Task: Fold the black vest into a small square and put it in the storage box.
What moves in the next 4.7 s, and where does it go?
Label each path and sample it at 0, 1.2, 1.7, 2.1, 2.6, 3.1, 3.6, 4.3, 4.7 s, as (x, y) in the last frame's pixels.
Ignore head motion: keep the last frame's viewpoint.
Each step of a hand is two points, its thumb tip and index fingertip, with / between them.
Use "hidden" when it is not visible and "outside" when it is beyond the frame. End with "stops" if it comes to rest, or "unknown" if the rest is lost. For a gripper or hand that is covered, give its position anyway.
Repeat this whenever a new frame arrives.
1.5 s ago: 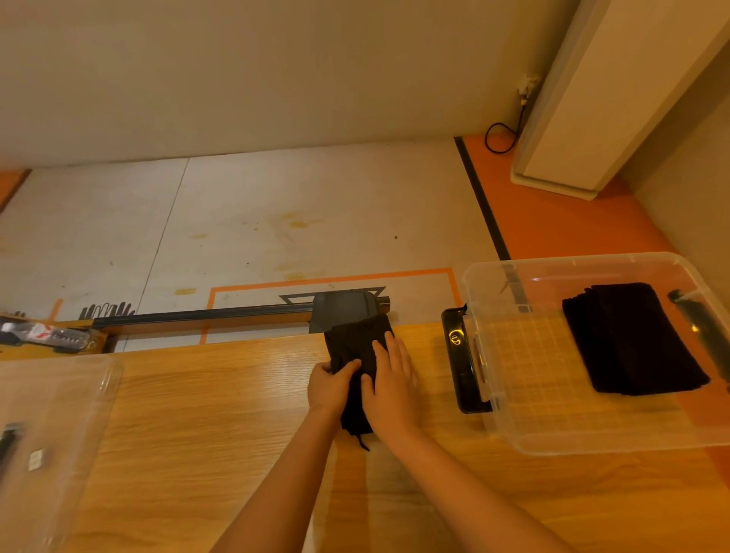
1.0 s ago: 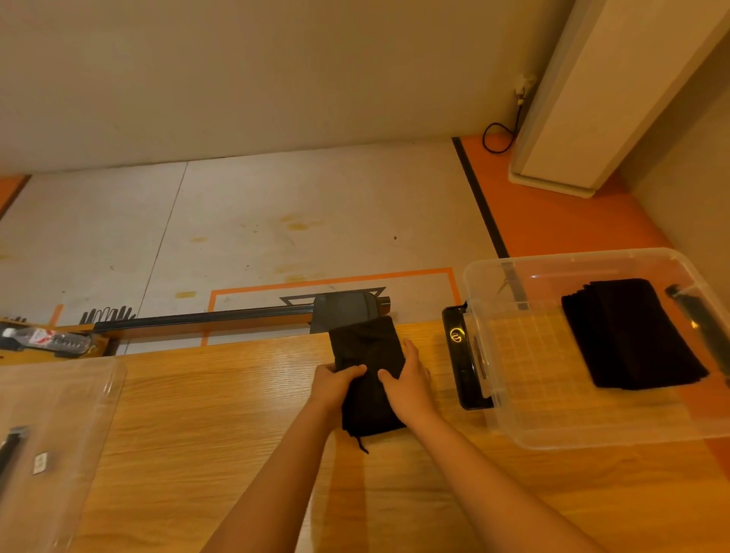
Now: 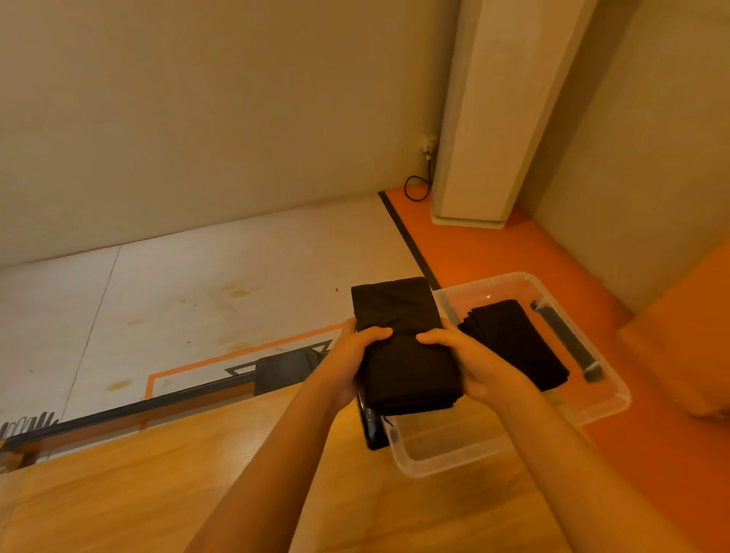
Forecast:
folded black vest: (405, 345) (450, 365) (449, 370) (454, 364) (461, 366) (391, 395) (216, 480) (154, 509) (188, 489)
clear plastic storage box: (496, 371) (496, 371) (496, 371) (496, 371) (496, 371) (402, 404) (223, 491) (166, 521) (166, 521)
left hand: (394, 330)/(381, 317) (450, 356)/(428, 347) (427, 361)/(416, 350) (438, 353)/(416, 327) (387, 382)/(381, 345) (301, 415)/(291, 373) (87, 523)/(89, 469) (101, 532)/(92, 476) (172, 505)/(173, 442)
right hand: (412, 337)/(411, 322) (455, 353)/(452, 314) (438, 367)/(441, 348) (444, 365)/(438, 328) (524, 359)/(527, 326) (503, 385)/(496, 346) (335, 444)/(333, 399) (236, 480)/(237, 425) (177, 552)/(167, 502)

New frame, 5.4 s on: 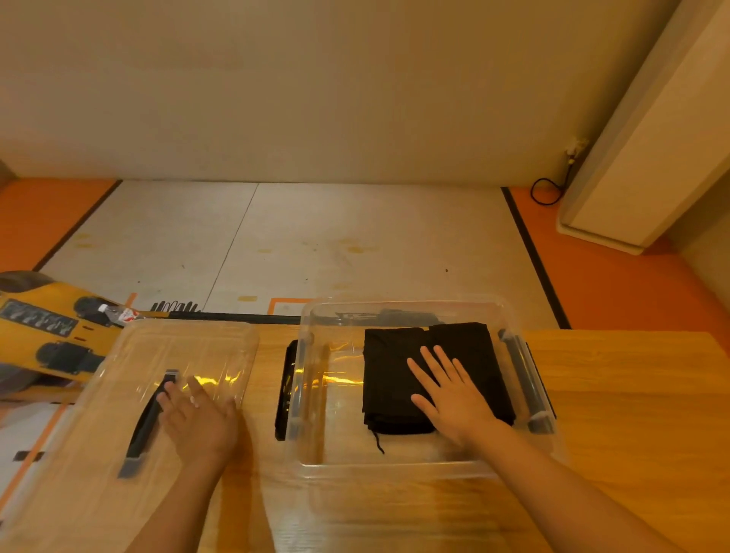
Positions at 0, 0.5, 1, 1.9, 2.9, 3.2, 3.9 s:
clear box lid with black handle: (153, 418) (161, 422) (161, 384) (415, 381) stops
left hand: (228, 396)/(185, 379) (181, 411)/(155, 409) (162, 366)/(153, 353) (434, 381)/(443, 356) (313, 365)/(277, 359) (308, 367)/(283, 371) (308, 367)/(287, 351)
right hand: (421, 394)/(411, 352) (406, 395)/(403, 349) (407, 375)/(406, 334) (532, 377)/(537, 363) (524, 365)/(544, 372) (523, 369)/(541, 376) (524, 368)/(541, 367)

